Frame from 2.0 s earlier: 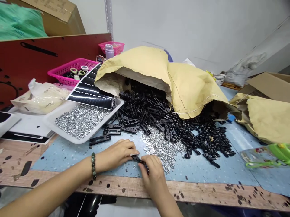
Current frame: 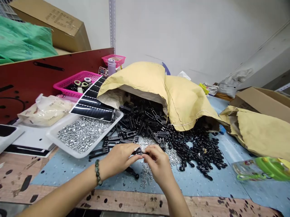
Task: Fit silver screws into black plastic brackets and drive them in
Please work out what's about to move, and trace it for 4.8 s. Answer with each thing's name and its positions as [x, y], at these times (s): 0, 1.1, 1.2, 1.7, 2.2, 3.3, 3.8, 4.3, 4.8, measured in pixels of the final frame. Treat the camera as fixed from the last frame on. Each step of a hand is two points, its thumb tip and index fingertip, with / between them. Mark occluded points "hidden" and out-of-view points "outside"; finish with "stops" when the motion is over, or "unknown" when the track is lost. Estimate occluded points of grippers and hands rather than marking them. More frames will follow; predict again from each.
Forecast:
black plastic bracket: [136, 152] [127, 180] [129, 179] [122, 180] stops
black plastic bracket: hidden hidden hidden [127, 143] [127, 144] [129, 152] [125, 143] [133, 151] [130, 152]
left hand: [141, 155]/[141, 151] [127, 180]/[135, 166] [128, 179]/[137, 166] [118, 162]/[121, 151] [131, 146]/[130, 143] [136, 158]/[138, 148] [129, 144]/[128, 148] [133, 150]/[136, 151] [129, 153]/[133, 152]
right hand: [145, 154]/[142, 153] [139, 186]/[133, 183] [138, 187]/[133, 185] [135, 144]/[132, 140] [154, 152]/[149, 147] [143, 155]/[138, 155] [138, 148]/[138, 143] [140, 154]/[139, 148] [138, 153]/[134, 152]

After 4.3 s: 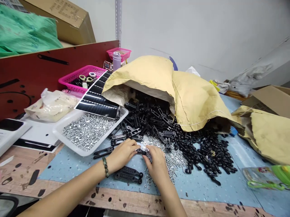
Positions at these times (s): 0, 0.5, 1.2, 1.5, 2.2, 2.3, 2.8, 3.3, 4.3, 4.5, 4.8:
black plastic bracket: [138, 151] [135, 152] [133, 173] stops
black plastic bracket: hidden hidden [134, 140] [140, 155] [140, 147] [141, 146] [139, 148] [136, 145] [143, 161] hidden hidden
left hand: [138, 150]/[141, 150] [134, 152]/[138, 152] [141, 143]/[141, 140] [143, 160]/[135, 159] [144, 148]/[144, 149] [144, 148]/[144, 149] [144, 152]/[143, 150] [137, 145]/[136, 148] [142, 158]/[146, 157] [134, 163]/[141, 158] [128, 181]/[137, 170]
right hand: [145, 154]/[144, 148] [143, 153]/[139, 151] [162, 142]/[158, 140] [174, 141]/[172, 137] [158, 147]/[158, 143] [150, 149]/[149, 145] [149, 152]/[144, 150] [145, 160]/[146, 162] [149, 165]/[148, 159] [146, 172]/[142, 168] [139, 171]/[136, 169]

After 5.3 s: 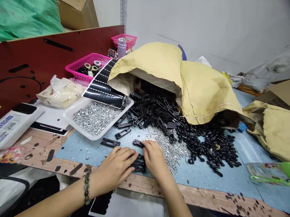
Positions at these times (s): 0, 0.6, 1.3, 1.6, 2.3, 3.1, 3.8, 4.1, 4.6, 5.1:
black plastic bracket: [138, 143] [110, 139] [144, 132] [149, 133] [149, 137] [141, 134] [137, 135] [138, 136] [141, 147] [133, 141]
left hand: [132, 166]/[141, 156] [96, 149]/[97, 140] [149, 134]/[146, 139] [154, 137]/[154, 134] [152, 140]/[154, 139] [144, 135]/[145, 135] [139, 134]/[142, 135] [141, 137]/[144, 137] [139, 144]/[144, 144] [169, 148]/[171, 148]
right hand: [146, 149]/[141, 144] [118, 145]/[116, 141] [178, 138]/[177, 137] [177, 137]/[177, 129] [156, 135]/[153, 134] [148, 143]/[148, 144] [145, 143]/[144, 145] [152, 143]/[152, 140] [162, 148]/[159, 144] [174, 149]/[170, 148]

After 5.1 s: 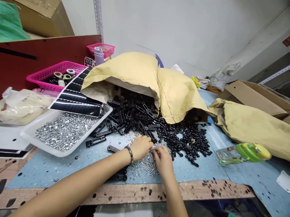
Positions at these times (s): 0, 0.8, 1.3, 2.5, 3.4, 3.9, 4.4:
left hand: [151, 150]/[152, 149] [124, 137]/[122, 142] [118, 144]/[117, 149] [116, 160]/[124, 159] [118, 163]/[117, 171] [148, 149]/[152, 146] [151, 146]/[154, 145]
right hand: [155, 150]/[152, 150] [127, 153]/[122, 151] [123, 152]/[120, 150] [152, 149]/[151, 148] [155, 151]/[153, 150] [162, 156]/[158, 153] [161, 160]/[159, 156]

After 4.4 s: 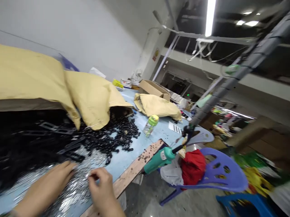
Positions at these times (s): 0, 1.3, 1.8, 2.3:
green electric screwdriver: [159, 160] hidden hidden [148, 158]
left hand: [76, 172]/[81, 168] outside outside outside
right hand: [93, 178]/[88, 176] outside unknown

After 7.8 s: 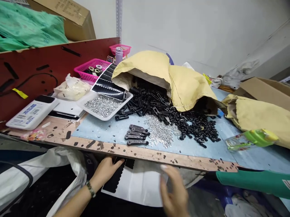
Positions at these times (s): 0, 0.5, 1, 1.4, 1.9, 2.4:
black sticker sheet strip: [113, 178] [132, 195] [98, 195] [98, 195] hidden hidden
bunch of black stickers: hidden hidden [134, 177] [118, 156] [113, 150] [125, 153]
single black sticker: hidden hidden hidden hidden [135, 147] [134, 139]
left hand: [122, 161]/[117, 164] [135, 179]/[138, 173] [100, 177]/[98, 165] [113, 158]/[125, 162] [118, 150]/[123, 144] [120, 145]/[132, 142]
right hand: [163, 180]/[162, 174] [137, 168]/[134, 167] [139, 173]/[135, 173] [117, 186]/[115, 172] [140, 144]/[141, 150] [141, 137]/[142, 144]

